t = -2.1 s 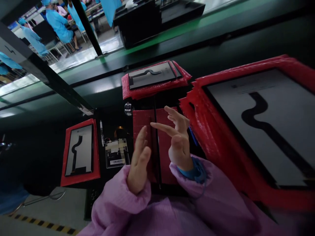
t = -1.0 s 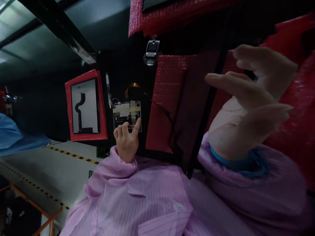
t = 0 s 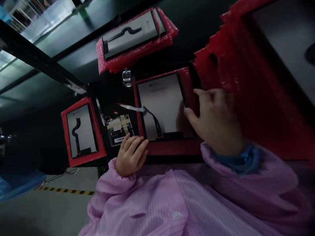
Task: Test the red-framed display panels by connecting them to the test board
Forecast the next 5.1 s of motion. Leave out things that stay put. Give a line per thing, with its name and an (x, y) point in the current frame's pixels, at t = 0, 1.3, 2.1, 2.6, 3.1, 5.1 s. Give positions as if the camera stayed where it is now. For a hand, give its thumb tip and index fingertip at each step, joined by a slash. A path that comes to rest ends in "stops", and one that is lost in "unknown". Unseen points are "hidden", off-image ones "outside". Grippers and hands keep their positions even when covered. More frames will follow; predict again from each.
display panel with red bubble sleeve: (162, 109) (159, 109) (165, 105) (160, 111) (76, 137) (76, 134)
orange test ribbon cable: (120, 106) (124, 111) (111, 103) stops
left hand: (143, 148)/(147, 138) (123, 111)/(125, 112) (161, 137)/(137, 116) (137, 133)/(137, 125) (64, 145)/(66, 142) (230, 123)/(206, 118)
right hand: (181, 108)/(185, 89) (138, 107)/(137, 110) (179, 58)/(172, 58) (186, 57)/(178, 57) (160, 83)/(157, 80) (229, 171)/(219, 168)

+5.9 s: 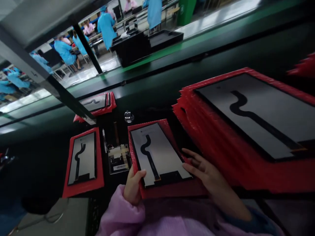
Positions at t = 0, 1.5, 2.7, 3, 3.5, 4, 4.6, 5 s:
display panel with red bubble sleeve: (157, 155) (152, 147) stops
orange test ribbon cable: (116, 133) (115, 132) (127, 134) (131, 138) (134, 144) stops
left hand: (145, 167)/(141, 160) (117, 132)/(112, 121) (126, 133)/(126, 138) (128, 137)/(128, 142) (133, 144)/(133, 150) stops
right hand: (182, 160)/(180, 149) (143, 150)/(137, 139) (147, 127)/(137, 143) (140, 137)/(137, 145) (138, 146)/(138, 149) stops

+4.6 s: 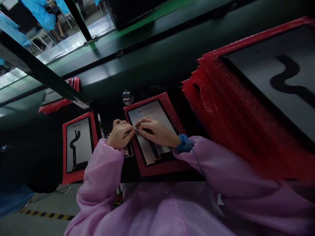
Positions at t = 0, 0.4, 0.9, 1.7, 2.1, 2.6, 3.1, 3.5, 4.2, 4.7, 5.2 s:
orange test ribbon cable: (134, 130) (134, 130) (135, 130) (135, 129) (135, 130) (136, 129) (136, 129) (133, 128) (120, 126) stops
left hand: (134, 129)/(133, 136) (134, 130)/(133, 135) (135, 130)/(135, 135) (135, 129)/(134, 135) (135, 129)/(134, 135) (135, 129)/(135, 135) (136, 130)/(135, 135) (134, 128)/(135, 131) (113, 148)/(113, 145) (126, 153)/(127, 143) (126, 153)/(128, 142)
right hand: (138, 131)/(140, 134) (138, 131)/(140, 134) (138, 131)/(139, 134) (138, 131)/(139, 134) (139, 130)/(140, 134) (139, 130)/(140, 134) (139, 131)/(140, 134) (136, 130)/(136, 132) (158, 131)/(155, 119) (181, 156)/(182, 139) (182, 154)/(182, 139)

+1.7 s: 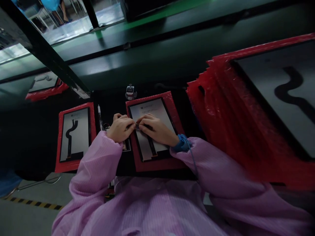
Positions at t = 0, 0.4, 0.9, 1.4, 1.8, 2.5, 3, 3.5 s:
orange test ribbon cable: (134, 125) (134, 125) (135, 125) (135, 125) (133, 123) (120, 120) stops
left hand: (135, 124)/(133, 130) (134, 124)/(133, 130) (135, 124)/(134, 130) (136, 125)/(134, 130) (134, 123)/(134, 126) (112, 141)/(111, 137) (124, 147)/(125, 137) (123, 147)/(126, 136)
right hand: (138, 126)/(139, 129) (139, 125)/(139, 129) (139, 125)/(139, 129) (139, 126)/(139, 130) (136, 125)/(135, 127) (159, 128)/(157, 115) (177, 153)/(180, 137) (179, 152)/(180, 138)

